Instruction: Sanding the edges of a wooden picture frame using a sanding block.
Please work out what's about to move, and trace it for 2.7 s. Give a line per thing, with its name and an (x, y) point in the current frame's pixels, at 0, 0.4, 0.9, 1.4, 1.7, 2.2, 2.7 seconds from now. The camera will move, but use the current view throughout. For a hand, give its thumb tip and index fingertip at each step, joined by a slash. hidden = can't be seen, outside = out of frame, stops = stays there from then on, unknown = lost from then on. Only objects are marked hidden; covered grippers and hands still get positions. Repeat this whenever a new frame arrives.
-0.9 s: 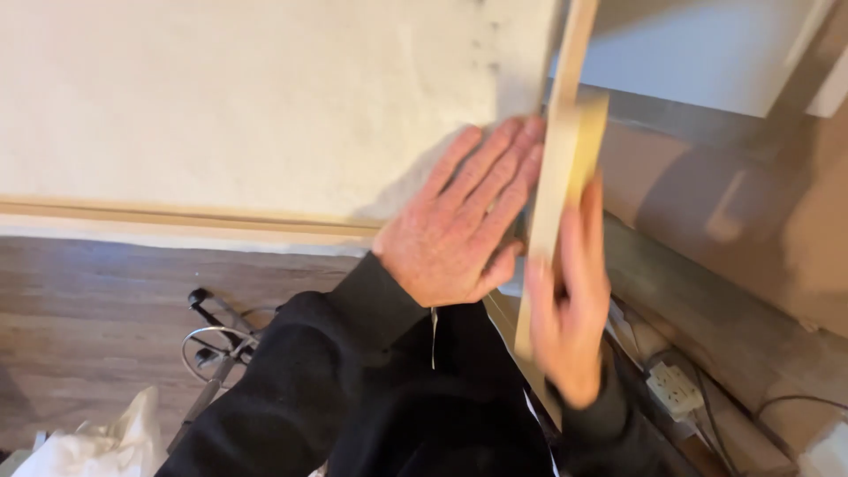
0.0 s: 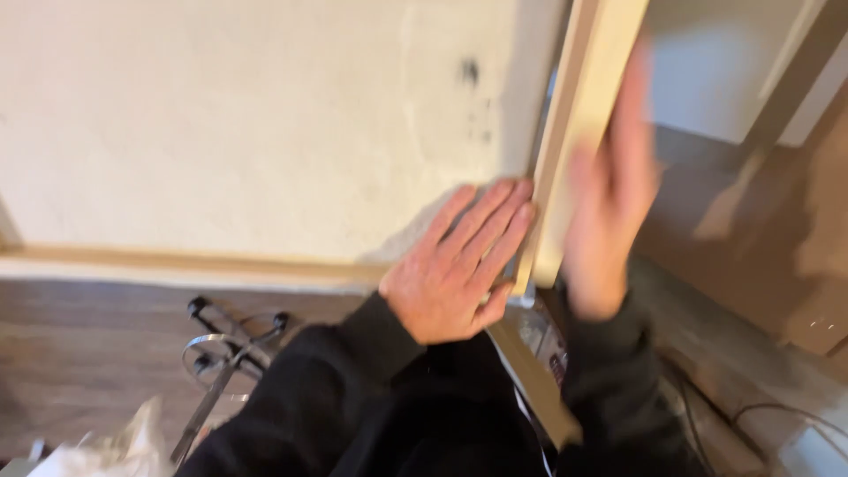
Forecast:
yellow sanding block: (590, 113) outside (593, 113) (719, 38) (602, 239) (607, 272) (609, 272)
wooden picture frame: (265, 113) outside outside outside outside stops
left hand: (506, 294)/(527, 204) (515, 288)/(533, 194) (520, 305)/(528, 217) (516, 298)/(564, 222) (503, 50)/outside outside (511, 134)/(551, 31)
right hand: (583, 141)/(629, 77) outside (566, 152)/(607, 74) (709, 45)/outside (601, 236)/(633, 204) (609, 269)/(631, 241) (608, 273)/(630, 245)

